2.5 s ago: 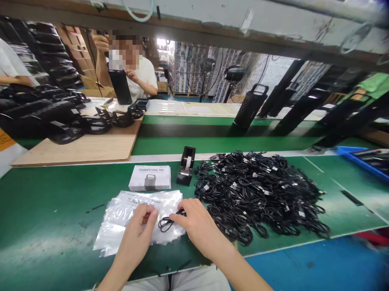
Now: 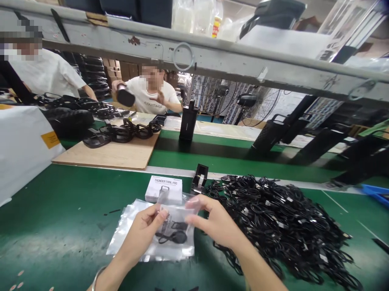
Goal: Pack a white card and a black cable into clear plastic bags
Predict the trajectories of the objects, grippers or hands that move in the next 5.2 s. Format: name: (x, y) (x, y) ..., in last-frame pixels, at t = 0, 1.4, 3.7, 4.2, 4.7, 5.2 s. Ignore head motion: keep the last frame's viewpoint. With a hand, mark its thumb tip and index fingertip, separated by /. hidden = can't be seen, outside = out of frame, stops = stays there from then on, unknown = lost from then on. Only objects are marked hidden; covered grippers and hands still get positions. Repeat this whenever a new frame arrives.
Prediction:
white printed card: (165, 188) (165, 188) (162, 188) (158, 221) (221, 229) (214, 228)
clear plastic bag: hidden hidden (155, 235) (155, 235) (158, 228) (163, 229)
left hand: (168, 208)/(170, 215) (165, 207)/(166, 205) (105, 269)/(111, 256) (151, 219)/(157, 214) (183, 234)/(178, 237) (180, 231)/(180, 241)
right hand: (189, 215)/(187, 204) (200, 186)/(199, 191) (170, 199)/(168, 194) (168, 230)/(170, 206) (235, 237)/(229, 236) (221, 236)/(217, 240)

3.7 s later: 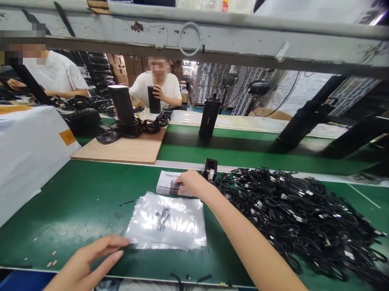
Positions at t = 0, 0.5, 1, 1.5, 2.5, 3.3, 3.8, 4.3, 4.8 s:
white printed card: (172, 181) (171, 212) (237, 221) (230, 220) (216, 239) (178, 212) stops
clear plastic bag: (167, 221) (167, 221) (171, 219) (176, 220) (171, 220) (177, 216) stops
black coiled cable: hidden hidden hidden hidden hidden hidden (222, 203) (199, 230) (201, 218)
left hand: (123, 253)/(128, 243) (163, 210)/(169, 205) (194, 225)/(190, 228) (192, 222)/(192, 232) (195, 233)/(191, 230) (195, 225)/(192, 233) (193, 223)/(191, 230) (192, 220)/(191, 225) (192, 221)/(193, 226)
right hand: (180, 192)/(178, 186) (180, 221)/(181, 198) (249, 230)/(242, 229) (235, 229)/(230, 232) (224, 246)/(222, 254) (227, 202)/(221, 201) (231, 205)/(228, 202) (209, 227)/(205, 230) (213, 219)/(209, 226)

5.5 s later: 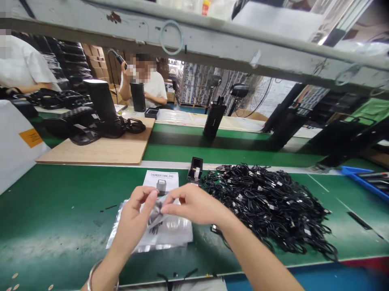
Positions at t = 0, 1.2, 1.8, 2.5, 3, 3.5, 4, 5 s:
white printed card: (155, 215) (177, 217) (175, 221) (178, 219) (175, 220) (176, 223) (169, 218) (153, 219)
clear plastic bag: (155, 217) (176, 216) (175, 220) (179, 221) (176, 223) (176, 225) (169, 220) (154, 221)
black coiled cable: (156, 217) (170, 222) (168, 227) (169, 228) (164, 229) (166, 232) (161, 230) (148, 230)
left hand: (155, 193)/(158, 195) (168, 200)/(171, 198) (163, 203)/(168, 201) (181, 209)/(177, 195) (176, 211)/(174, 197) (173, 204)/(175, 202) (168, 199)/(169, 201) (149, 206)/(148, 207)
right hand: (165, 209)/(165, 214) (188, 193)/(182, 202) (195, 199)/(183, 199) (184, 200)/(189, 206) (181, 202)/(185, 208) (182, 203)/(184, 209) (195, 174)/(193, 180) (183, 205)/(192, 209)

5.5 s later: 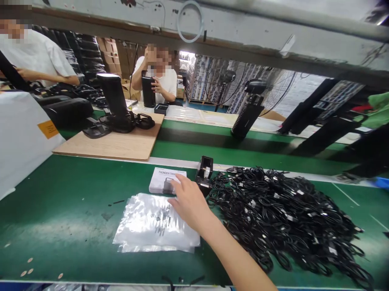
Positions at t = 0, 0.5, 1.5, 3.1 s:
white printed card: (167, 179) (165, 181) (224, 226) (209, 223)
right hand: (174, 197)/(174, 182) (171, 188)/(170, 190) (238, 227)/(231, 225) (221, 226)/(221, 236)

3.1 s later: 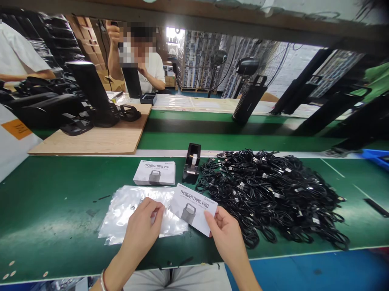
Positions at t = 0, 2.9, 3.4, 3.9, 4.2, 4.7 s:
white printed card: (193, 209) hidden hidden hidden (201, 203) (190, 203)
clear plastic bag: (145, 212) (151, 204) (151, 204) (147, 211) (144, 212) (144, 211)

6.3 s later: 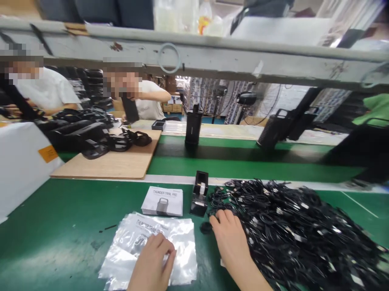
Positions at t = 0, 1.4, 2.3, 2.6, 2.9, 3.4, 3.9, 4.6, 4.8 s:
white printed card: (152, 236) (157, 234) (168, 260) (167, 232) (173, 238) (170, 236) (170, 236) (168, 227) (163, 233)
clear plastic bag: (151, 247) (165, 229) (171, 251) (169, 229) (173, 238) (172, 241) (172, 242) (169, 235) (165, 242)
black coiled cable: (208, 226) (145, 260) (153, 276) (158, 241) (166, 249) (165, 252) (165, 251) (164, 245) (165, 254)
left hand: (175, 249)/(174, 259) (130, 208)/(142, 201) (157, 223)/(158, 234) (157, 217)/(157, 218) (158, 221)/(160, 219) (167, 222)/(171, 219) (163, 224)/(164, 220) (164, 228)/(164, 223) (157, 230)/(159, 222)
right hand: (218, 223)/(212, 225) (144, 214)/(152, 219) (187, 249)/(188, 239) (182, 226)/(181, 215) (187, 213)/(180, 214) (204, 207)/(199, 200) (200, 198)/(198, 204) (168, 225)/(172, 245) (171, 235)/(183, 256)

